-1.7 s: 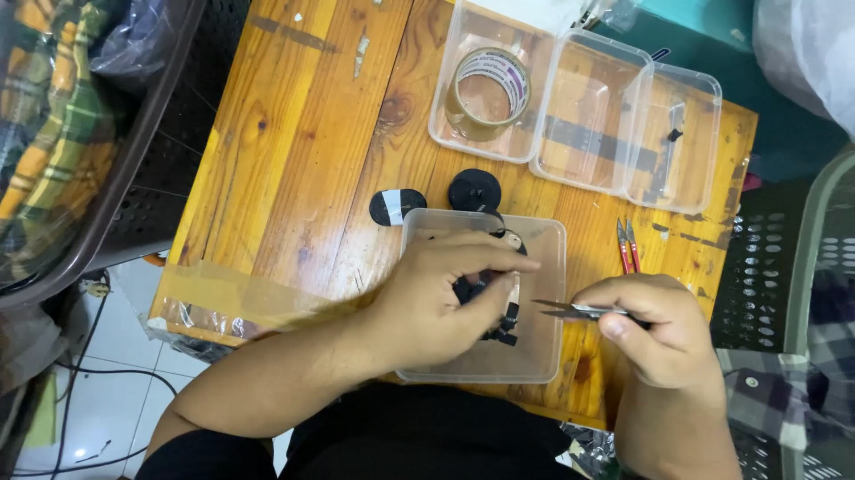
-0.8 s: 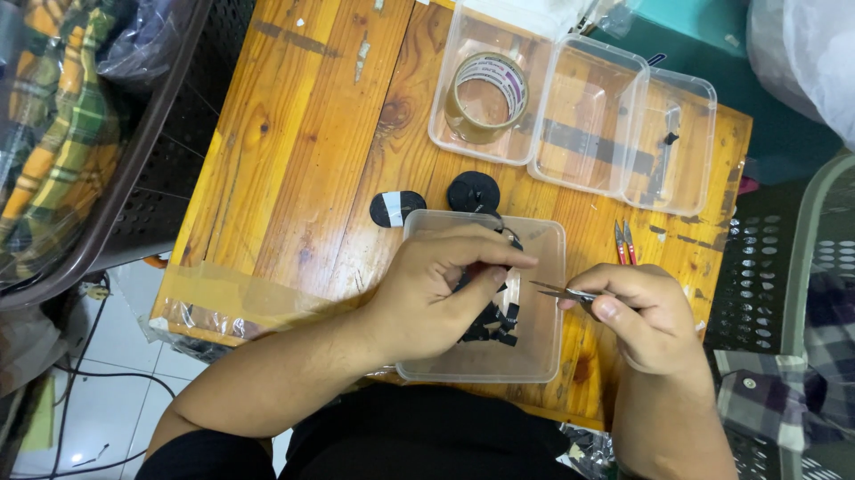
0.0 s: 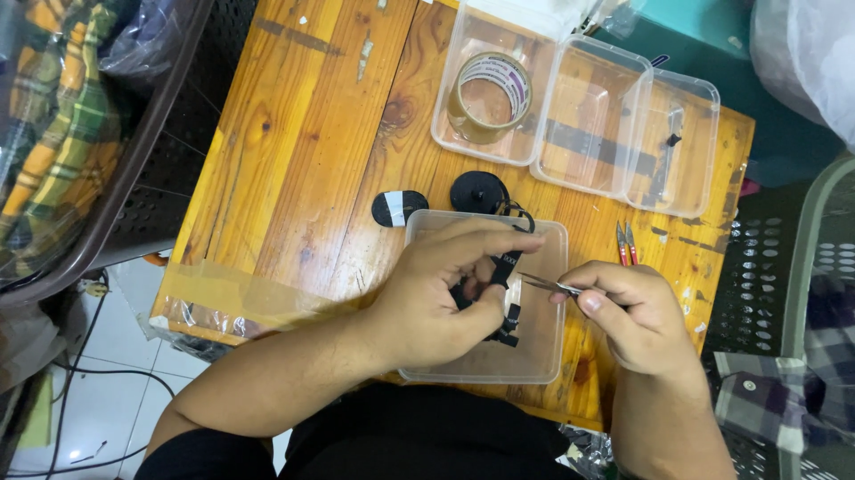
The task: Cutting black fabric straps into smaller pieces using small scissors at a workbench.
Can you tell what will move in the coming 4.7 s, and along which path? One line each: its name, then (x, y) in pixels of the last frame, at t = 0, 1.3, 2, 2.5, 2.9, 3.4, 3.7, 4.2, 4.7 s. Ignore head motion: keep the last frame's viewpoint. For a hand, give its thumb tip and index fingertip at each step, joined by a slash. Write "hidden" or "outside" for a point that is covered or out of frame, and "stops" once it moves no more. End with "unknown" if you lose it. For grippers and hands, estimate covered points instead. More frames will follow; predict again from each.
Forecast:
black metal thread snips: (568, 289) (556, 294) (548, 293) (572, 297) (584, 296) (581, 294) (571, 285) (564, 287) (560, 291)
black printed fabric strap: (508, 263) (513, 267) (523, 273) (525, 249) (522, 250) (517, 262) stops
left hand: (499, 286)/(539, 247) (510, 284)/(542, 243) (513, 297)/(553, 258) (493, 284)/(549, 259) (517, 276)/(544, 267) (510, 281)/(546, 245) (506, 280)/(540, 250) (515, 283)/(535, 260) (519, 286)/(542, 264)
right hand: (582, 291)/(554, 296) (564, 297)/(538, 298) (555, 299)/(535, 301) (589, 302)/(560, 297) (602, 301)/(567, 298) (597, 300)/(564, 300) (583, 288)/(555, 292) (575, 289)/(548, 299) (568, 293)/(543, 297)

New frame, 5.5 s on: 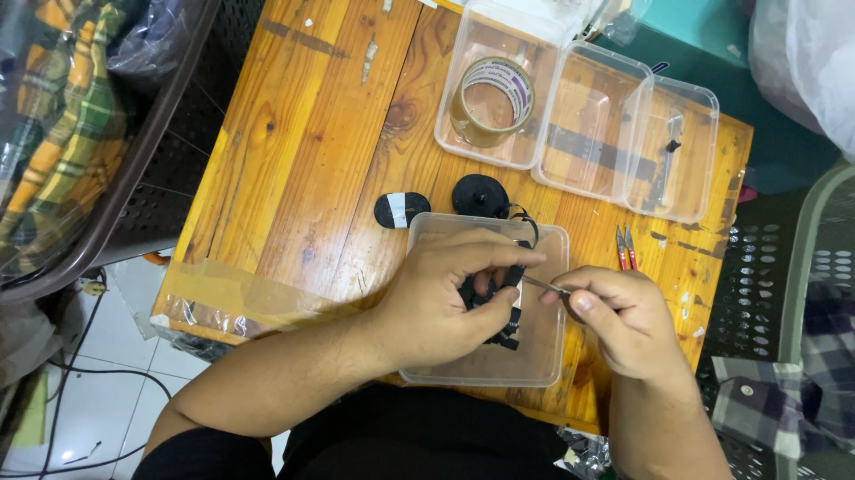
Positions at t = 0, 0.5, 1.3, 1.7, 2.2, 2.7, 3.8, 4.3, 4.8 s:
black metal thread snips: (565, 293) (565, 293) (563, 294) (561, 295) (552, 298) (577, 308) (578, 284) (571, 285) (568, 284)
black printed fabric strap: (517, 271) (517, 272) (519, 274) (519, 276) (539, 264) (532, 260) (518, 264) (521, 257) (513, 263)
left hand: (520, 285)/(545, 260) (524, 293)/(545, 260) (524, 292)/(548, 263) (522, 295)/(548, 264) (532, 324)/(562, 279) (520, 303)/(550, 274) (513, 283)/(542, 256) (518, 277)/(538, 259) (517, 278)/(540, 249)
right hand: (575, 294)/(546, 300) (575, 294)/(545, 303) (569, 296)/(545, 300) (569, 297)/(546, 302) (557, 303)/(545, 308) (593, 313)/(564, 305) (593, 285)/(565, 292) (586, 285)/(560, 295) (580, 286)/(556, 296)

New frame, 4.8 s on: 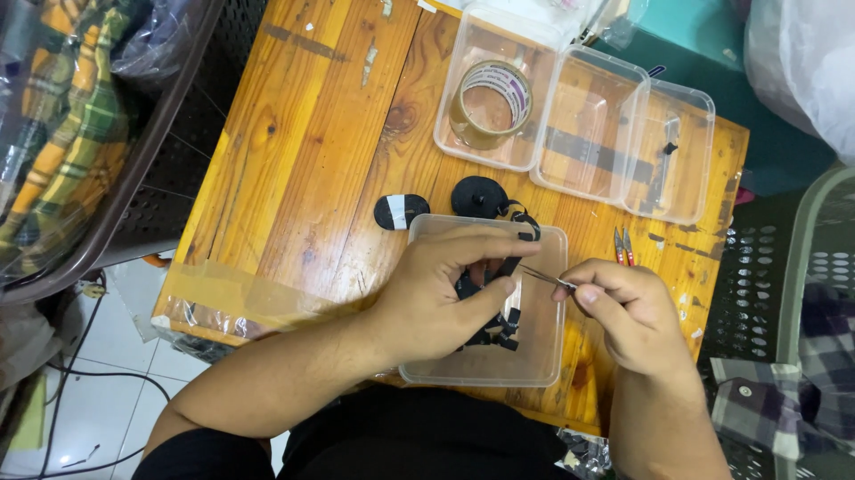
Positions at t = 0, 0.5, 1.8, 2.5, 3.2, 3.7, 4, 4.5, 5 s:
black metal thread snips: (566, 284) (567, 285) (562, 291) (560, 290) (556, 293) (552, 295) (550, 297) (558, 296) (562, 295)
black printed fabric strap: (512, 263) (517, 269) (520, 270) (522, 270) (523, 267) (543, 251) (549, 250) (523, 252) (518, 250)
left hand: (515, 278)/(538, 249) (511, 286)/(541, 250) (521, 293)/(540, 250) (525, 296)/(540, 253) (523, 297)/(540, 252) (529, 302)/(549, 262) (526, 299)/(551, 268) (529, 291)/(550, 276) (519, 290)/(543, 270)
right hand: (578, 286)/(554, 296) (579, 286)/(553, 298) (571, 290)/(548, 303) (567, 296)/(547, 301) (562, 296)/(544, 302) (554, 298)/(538, 305) (550, 301)/(534, 302) (564, 297)/(545, 306) (573, 297)/(552, 305)

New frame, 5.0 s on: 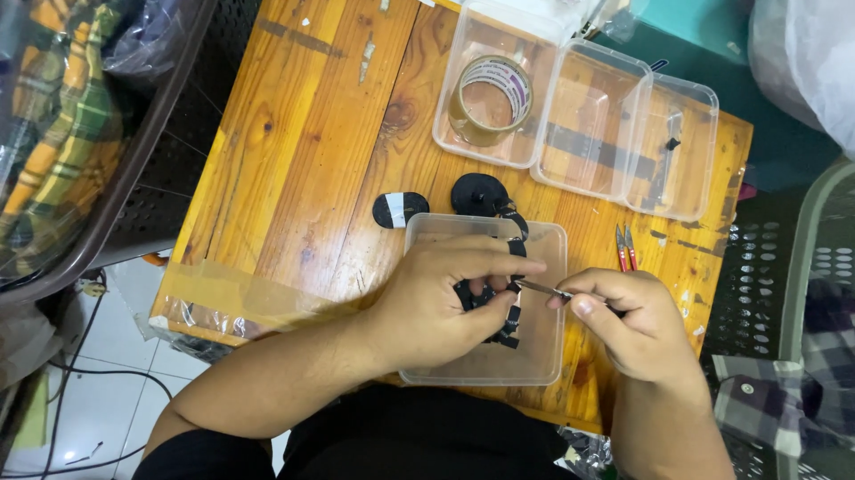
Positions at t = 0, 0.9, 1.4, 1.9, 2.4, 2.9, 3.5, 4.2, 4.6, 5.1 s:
black metal thread snips: (562, 295) (563, 298) (562, 298) (564, 297) (563, 298) (562, 296) (561, 297) (578, 307) (600, 257) (616, 265)
black printed fabric strap: (517, 251) (521, 252) (521, 251) (521, 250) (522, 250) (520, 249) (522, 249) (513, 252) (536, 273) (564, 257)
left hand: (519, 291)/(543, 271) (517, 291)/(547, 271) (517, 294)/(548, 272) (518, 294)/(547, 271) (517, 294)/(548, 271) (517, 294)/(545, 270) (519, 293)/(549, 273) (519, 280)/(535, 281) (528, 304)/(570, 260) (544, 306)/(561, 248)
right hand: (574, 297)/(552, 305) (573, 300)/(551, 305) (570, 301)/(554, 305) (574, 300)/(554, 306) (571, 300)/(555, 309) (573, 299)/(553, 307) (570, 299)/(554, 306) (587, 308)/(565, 310) (573, 283)/(582, 291) (560, 277)/(594, 290)

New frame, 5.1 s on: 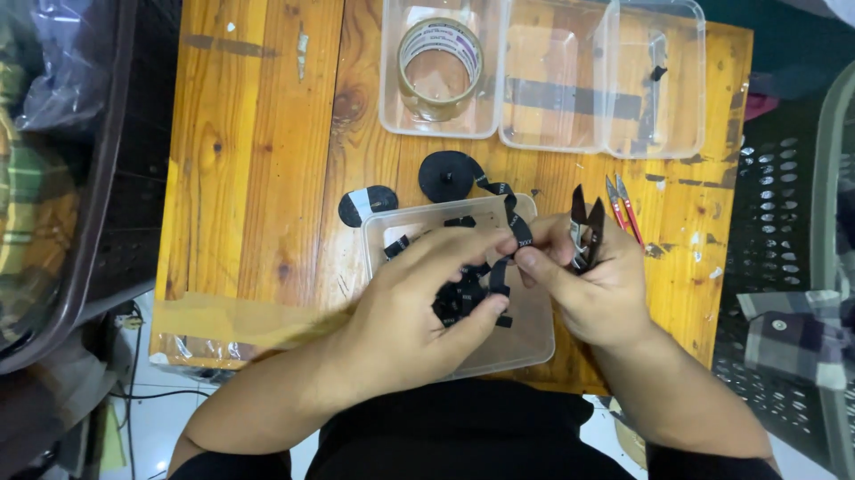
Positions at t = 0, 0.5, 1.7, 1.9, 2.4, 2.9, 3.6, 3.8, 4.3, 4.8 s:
black metal thread snips: (584, 235) (573, 250) (551, 220) (574, 203) (558, 211) (574, 229) (549, 272) (562, 266) (544, 280) (562, 229)
black printed fabric strap: (518, 239) (503, 250) (492, 258) (505, 254) (497, 271) (502, 257) (495, 278) (505, 272) (493, 276) (492, 246)
left hand: (499, 300)/(505, 233) (482, 287)/(494, 285) (509, 333)/(512, 333) (510, 333)/(511, 334) (507, 325)/(507, 329) (493, 303)/(489, 300) (484, 282)/(505, 262) (485, 280)/(498, 265) (480, 278)/(501, 277) (478, 277)/(504, 276)
right hand: (524, 258)/(563, 267) (516, 274)/(549, 280) (503, 265)/(512, 240) (514, 245)/(547, 246) (502, 256)/(540, 253) (503, 280)/(530, 257) (487, 305)/(524, 284) (510, 287)/(547, 288) (487, 311)/(519, 282) (505, 274)/(525, 262)

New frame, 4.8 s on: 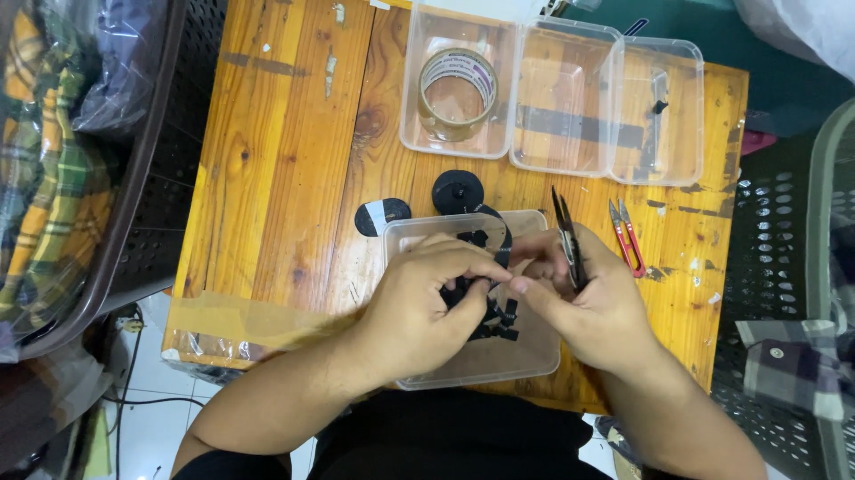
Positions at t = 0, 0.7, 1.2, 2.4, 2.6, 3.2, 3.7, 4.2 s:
black metal thread snips: (568, 243) (572, 246) (605, 233) (558, 261) (563, 276) (540, 290) stops
black printed fabric strap: (504, 255) (512, 250) (528, 253) (473, 260) (477, 245) (486, 233) (492, 241) (492, 243)
left hand: (490, 281)/(514, 280) (501, 308)/(491, 297) (501, 290)/(513, 289) (487, 285)/(484, 247) (489, 283)/(493, 257) (487, 273)/(503, 254) (488, 287)/(510, 263) (491, 292)/(508, 261)
right hand: (514, 282)/(532, 272) (515, 277)/(556, 285) (530, 263)/(578, 271) (569, 269)/(533, 259) (568, 290)/(552, 269) (548, 295)/(529, 288) stops

